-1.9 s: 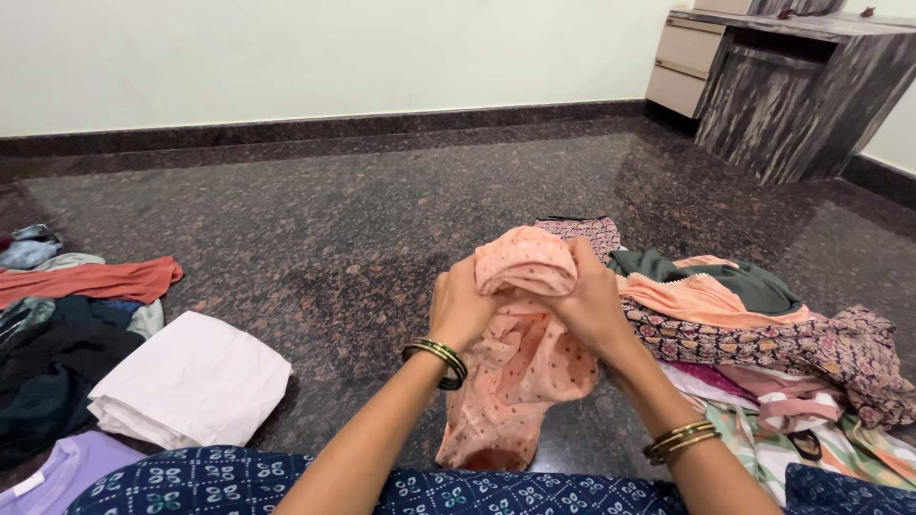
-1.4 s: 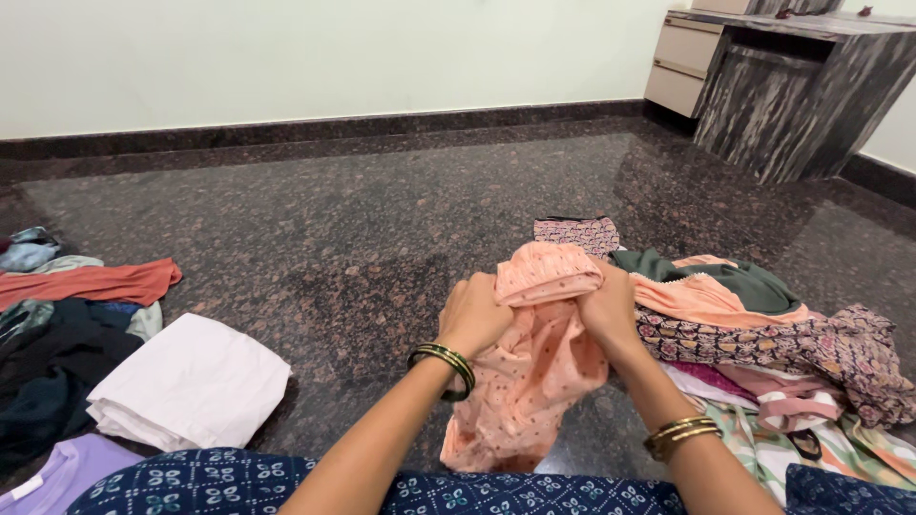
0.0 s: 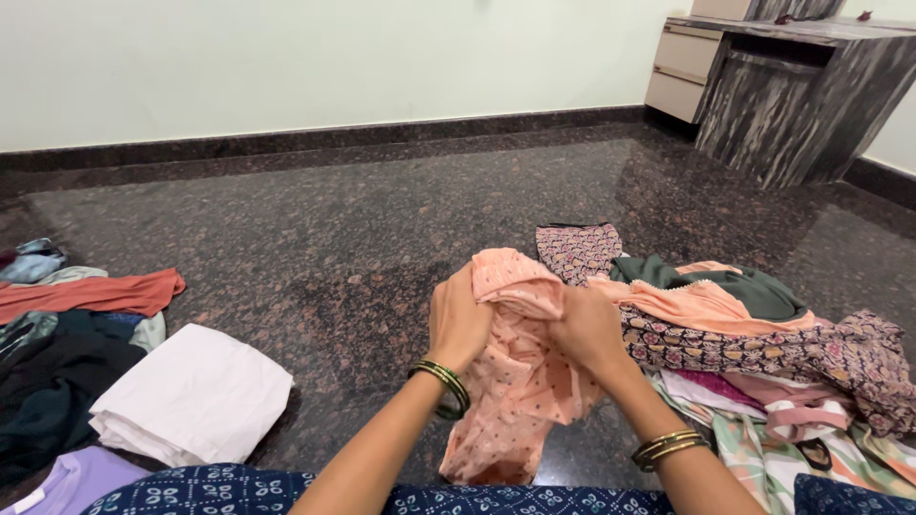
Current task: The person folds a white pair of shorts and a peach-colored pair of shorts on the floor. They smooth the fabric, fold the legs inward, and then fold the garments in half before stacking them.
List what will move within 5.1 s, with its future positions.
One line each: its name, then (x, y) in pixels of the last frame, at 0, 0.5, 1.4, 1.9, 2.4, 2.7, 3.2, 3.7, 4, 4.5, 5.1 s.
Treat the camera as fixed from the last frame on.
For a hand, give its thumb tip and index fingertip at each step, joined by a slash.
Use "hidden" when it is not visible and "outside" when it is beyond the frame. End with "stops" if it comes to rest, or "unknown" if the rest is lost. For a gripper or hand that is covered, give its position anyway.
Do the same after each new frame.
peach dotted shorts: (515, 365) (522, 352) (525, 374) (519, 364) (532, 377) (520, 366) (521, 358) (521, 364) (523, 369) (525, 354) (504, 332)
left hand: (494, 283)/(492, 267) (497, 294)/(495, 281) (508, 309)/(498, 294) (505, 274)/(507, 256) (512, 313)/(504, 304) (509, 292)/(520, 271) (493, 278)/(495, 273) (492, 303)/(484, 296) (514, 292)/(527, 273) (509, 283)/(514, 268) (486, 272)/(515, 265)
right hand: (541, 309)/(543, 295) (543, 285)/(542, 267) (553, 300)/(557, 303) (539, 302)/(534, 265) (570, 298)/(567, 293) (547, 306)/(550, 289) (534, 302)/(549, 277) (550, 296)/(533, 280) (553, 309)/(547, 289) (548, 296)/(529, 277) (549, 276)/(564, 264)

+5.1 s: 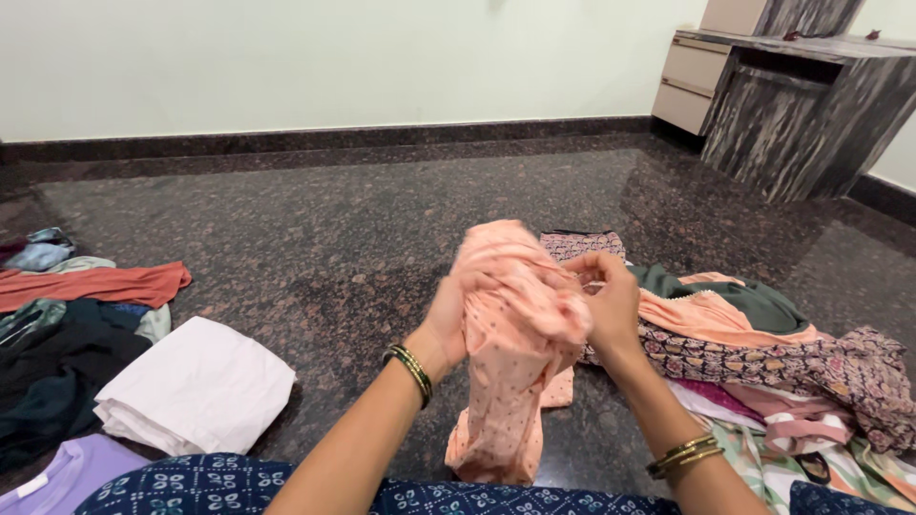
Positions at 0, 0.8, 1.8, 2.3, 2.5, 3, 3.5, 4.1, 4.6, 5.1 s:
peach dotted shorts: (512, 336) (470, 320) (538, 362) (541, 331) (525, 346) (507, 340) (520, 210) (488, 103) (530, 111) (540, 54)
left hand: (496, 276)/(524, 270) (351, 239)/(358, 268) (504, 312)/(503, 304) (502, 295)/(497, 288) (468, 271)/(486, 266) (462, 234)/(461, 226) (354, 21)/(357, 11) outside outside outside
right hand: (558, 282)/(573, 271) (837, 236)/(821, 232) (604, 280)/(579, 258) (672, 240)/(629, 230) (617, 304)/(611, 292) (574, 281)/(585, 271) (675, 7)/outside outside outside outside

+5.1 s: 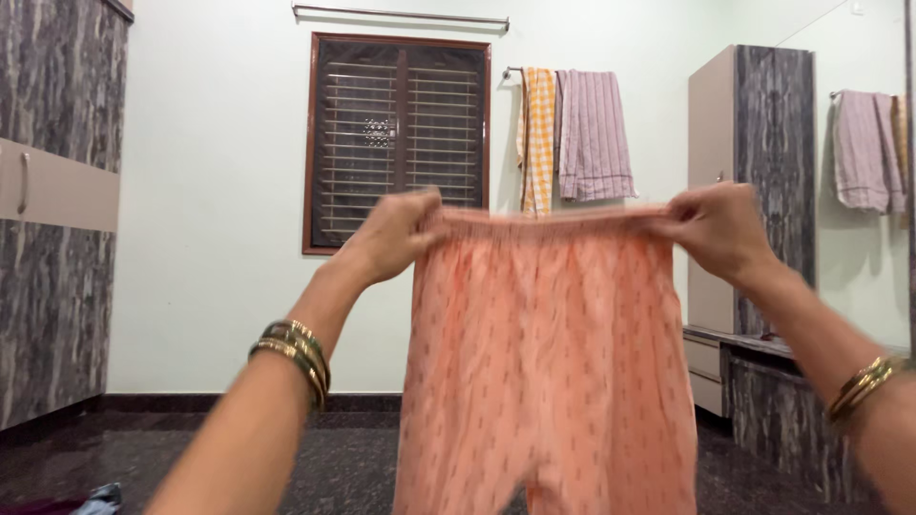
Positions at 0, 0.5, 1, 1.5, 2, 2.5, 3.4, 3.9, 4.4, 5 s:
peach dotted shorts: (547, 365) (511, 373) (506, 392) (544, 382) (553, 374) (559, 366) (509, 404) (480, 490) (489, 461) (514, 460)
left hand: (452, 237)/(429, 233) (450, 263)/(433, 247) (494, 234)/(492, 240) (515, 258)/(506, 230) (499, 267)/(490, 273) (486, 380)/(499, 362) (453, 337)/(462, 347) (441, 353)/(450, 364) (429, 329)/(442, 335) (431, 363)/(433, 358)
right hand: (649, 226)/(661, 229) (617, 260)/(631, 256) (515, 234)/(531, 224) (529, 279)/(532, 231) (551, 214)/(530, 203) (556, 197)/(539, 189) (613, 246)/(606, 234) (591, 437)/(556, 436) (584, 405)/(598, 386) (602, 347)/(586, 359)

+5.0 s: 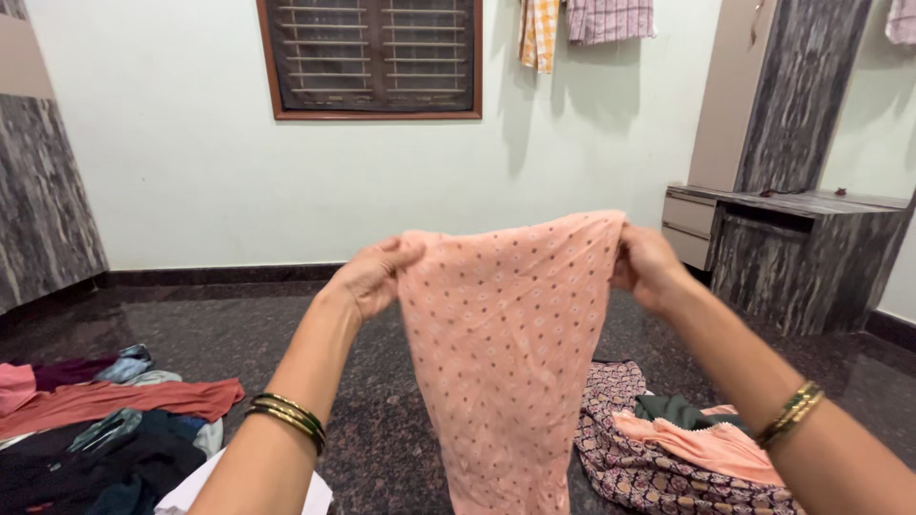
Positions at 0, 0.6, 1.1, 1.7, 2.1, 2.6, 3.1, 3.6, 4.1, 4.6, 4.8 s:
peach dotted shorts: (508, 343) (501, 377) (507, 376) (533, 351) (531, 351) (525, 382) (502, 395) (466, 399) (421, 331) outside outside
left hand: (417, 248)/(420, 242) (437, 255)/(437, 266) (448, 271)/(428, 255) (466, 269)/(440, 238) (487, 268)/(459, 211) (454, 288)/(431, 229) (445, 291)/(454, 262) (415, 259)/(402, 246) (393, 298)/(371, 286) outside/(443, 497) outside/(429, 511)
right hand: (611, 225)/(591, 239) (620, 224)/(602, 233) (587, 245)/(571, 248) (559, 275)/(563, 263) (590, 267)/(586, 255) (567, 291)/(557, 263) (544, 321)/(564, 308) (466, 297)/(433, 286) (471, 232)/(459, 226) outside outside

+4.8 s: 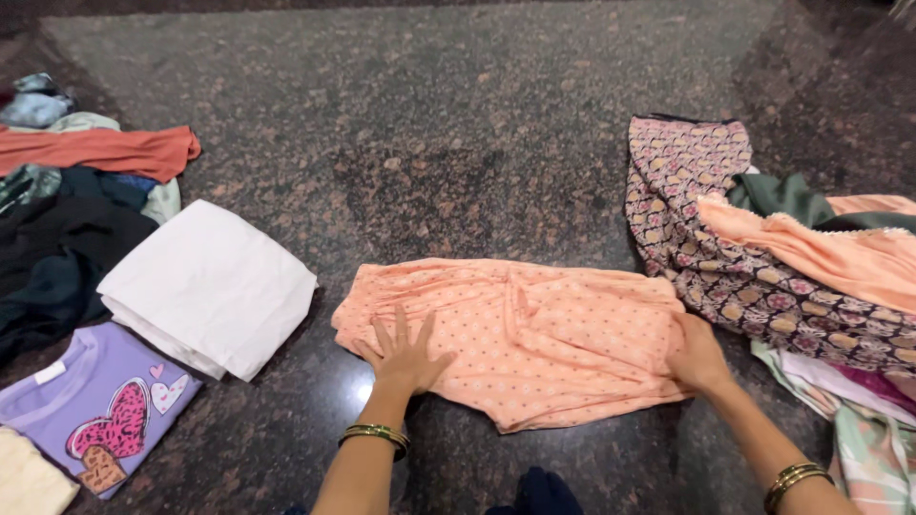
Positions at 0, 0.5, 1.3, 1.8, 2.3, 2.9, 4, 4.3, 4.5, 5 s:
peach dotted shorts: (512, 340) (505, 333) (509, 330) (521, 318) (518, 319) (489, 319) (476, 337) (369, 281) (202, 292) outside
left hand: (459, 357)/(433, 312) (496, 365)/(484, 327) (503, 350)/(494, 343) (509, 359)/(502, 352) (530, 367)/(559, 328) (439, 326)/(429, 319) (445, 325)/(441, 301) (374, 264)/(352, 237) (222, 291)/(194, 241) outside
right hand: (670, 351)/(674, 316) (558, 321)/(561, 313) (570, 361)/(554, 342) (562, 360)/(566, 359) (667, 352)/(668, 353) (454, 307)/(461, 273) (496, 373)/(508, 332) (438, 300)/(407, 319) (326, 246)/(255, 274) outside

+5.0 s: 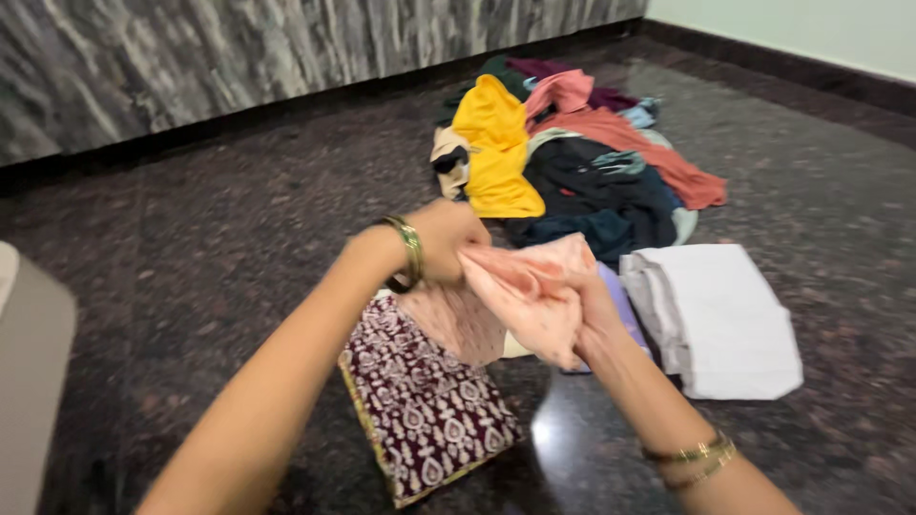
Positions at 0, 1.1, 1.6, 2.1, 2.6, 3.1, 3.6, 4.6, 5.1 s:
peach dotted shorts: (508, 298) (396, 355) (467, 332) hidden hidden hidden hidden hidden hidden
left hand: (464, 270)/(472, 259) (454, 423)/(428, 377) (774, 386)/(799, 317) outside outside outside outside unknown
right hand: (551, 271)/(540, 248) (461, 414)/(454, 369) (915, 461)/outside unknown

